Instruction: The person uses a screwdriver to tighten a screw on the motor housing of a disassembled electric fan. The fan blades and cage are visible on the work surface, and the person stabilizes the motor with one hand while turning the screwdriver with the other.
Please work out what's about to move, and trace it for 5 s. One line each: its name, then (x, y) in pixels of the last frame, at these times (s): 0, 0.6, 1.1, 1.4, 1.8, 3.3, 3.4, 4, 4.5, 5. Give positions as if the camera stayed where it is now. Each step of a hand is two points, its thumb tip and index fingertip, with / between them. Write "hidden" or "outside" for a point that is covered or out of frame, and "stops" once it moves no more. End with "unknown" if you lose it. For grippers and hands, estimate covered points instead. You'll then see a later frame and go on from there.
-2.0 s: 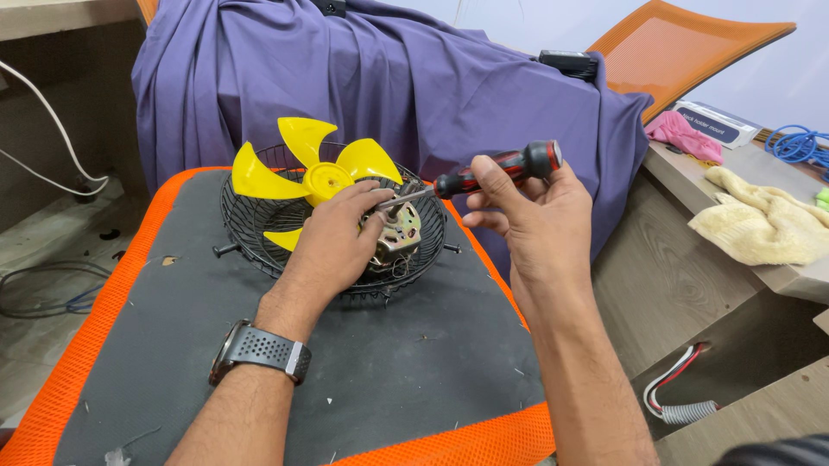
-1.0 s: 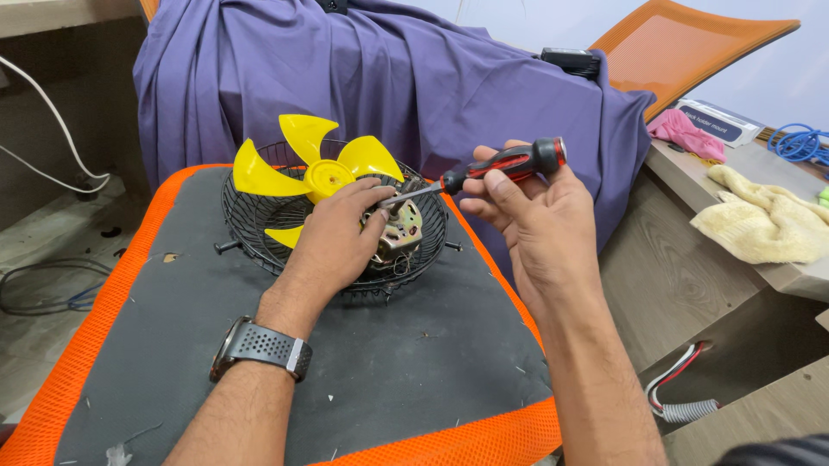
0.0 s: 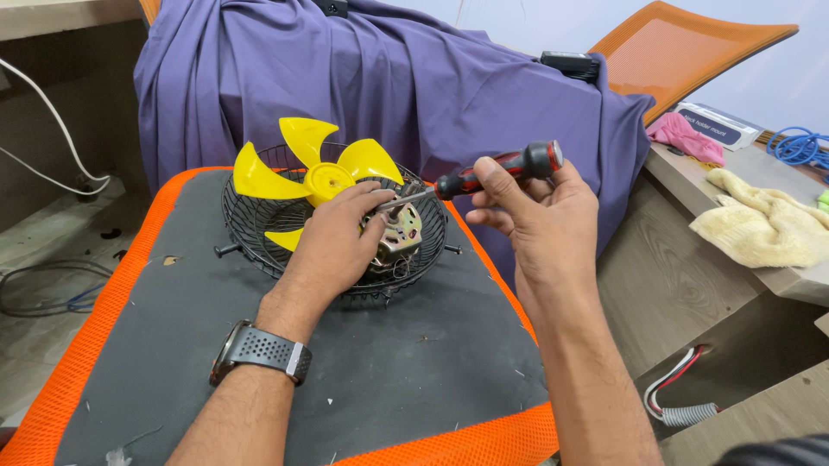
right hand: (486, 167)/(505, 155) (484, 165)/(506, 153) (485, 169)/(502, 149) (486, 168)/(505, 147) (490, 171)/(511, 145) (485, 168)/(500, 139) (482, 164)/(497, 142) (482, 168)/(494, 148) (479, 165)/(493, 137) (482, 165)/(502, 140)

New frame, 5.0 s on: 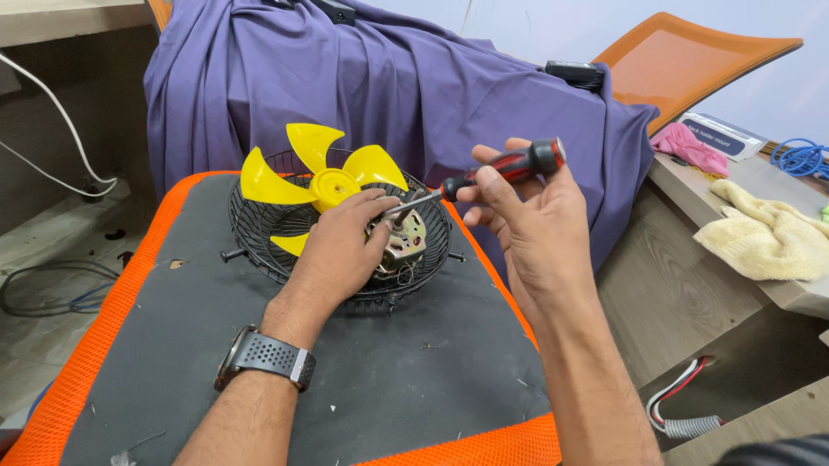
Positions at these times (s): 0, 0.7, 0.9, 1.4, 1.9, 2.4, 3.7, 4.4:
right hand: (487, 173)/(507, 149) (485, 177)/(500, 156) (491, 180)/(510, 153) (488, 177)/(503, 160) (483, 179)/(505, 166) (481, 180)/(496, 162) stops

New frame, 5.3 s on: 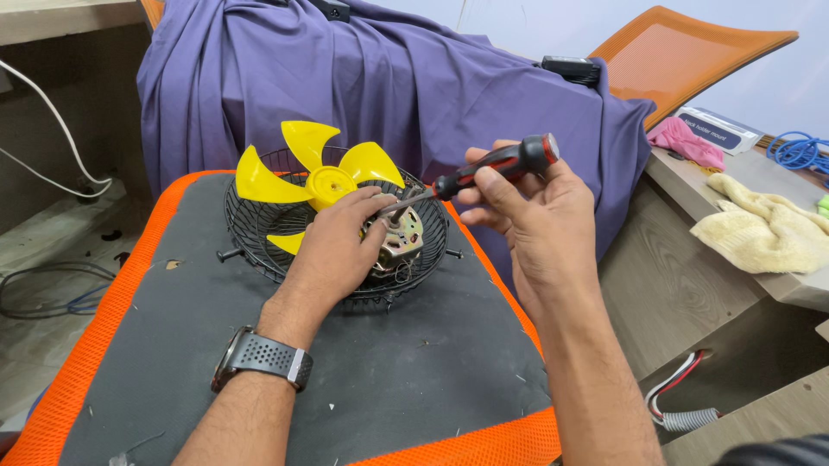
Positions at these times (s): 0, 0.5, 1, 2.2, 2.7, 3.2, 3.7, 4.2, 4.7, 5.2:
left hand: (383, 222)/(389, 200) (384, 222)/(389, 200) (384, 222)/(390, 200) (383, 222)/(388, 201) (384, 223)/(389, 202) (385, 225)/(389, 202) (383, 225)/(387, 202) (381, 224)/(389, 201) (381, 204)/(386, 177) (379, 222)/(385, 196)
right hand: (480, 170)/(495, 150) (482, 175)/(503, 149) (485, 167)/(508, 158) (482, 172)/(503, 158) (482, 170)/(499, 154) (479, 159)/(498, 135) (467, 155)/(496, 142) (472, 161)/(491, 140) (473, 155)/(497, 130) (473, 160)/(497, 144)

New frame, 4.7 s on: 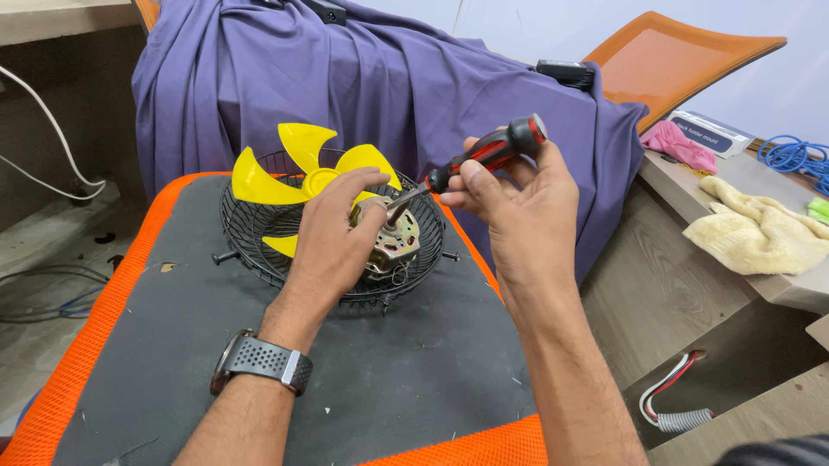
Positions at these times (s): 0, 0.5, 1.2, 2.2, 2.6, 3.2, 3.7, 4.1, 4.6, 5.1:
red and black screwdriver: (459, 167) (457, 175) (467, 159) (464, 179) (465, 179) (465, 182) (465, 180) (463, 181) (462, 179) (463, 185)
left hand: (377, 207)/(382, 180) (375, 225)/(381, 199) (460, 133)/(457, 102) (369, 222)/(373, 206) (373, 224)/(375, 209) stops
right hand: (469, 159)/(492, 134) (468, 163)/(492, 148) (458, 154)/(473, 139) (474, 166)/(499, 143) (478, 169)/(500, 146) (479, 170)/(500, 149) (483, 170)/(505, 145) (477, 174)/(493, 150) (478, 175)/(498, 148) (475, 171)/(500, 157)

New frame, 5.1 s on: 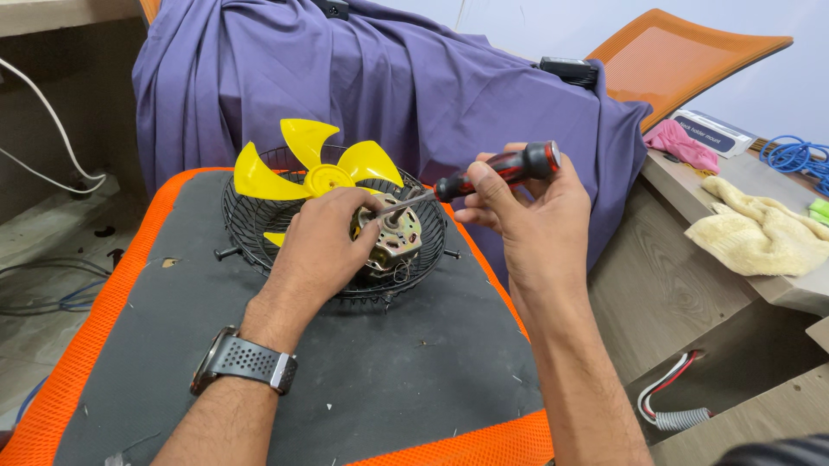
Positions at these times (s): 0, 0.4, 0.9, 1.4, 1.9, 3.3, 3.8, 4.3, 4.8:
red and black screwdriver: (466, 183) (465, 179) (469, 180) (466, 181) (465, 178) (474, 180) (472, 185) (470, 181) (478, 158)
left hand: (377, 224)/(377, 212) (378, 223)/(376, 210) (379, 223)/(377, 209) (378, 223)/(375, 211) (377, 224)/(377, 211) (383, 213)/(386, 201) (382, 223)/(385, 203) (385, 221)/(387, 201) (465, 149)/(454, 109)

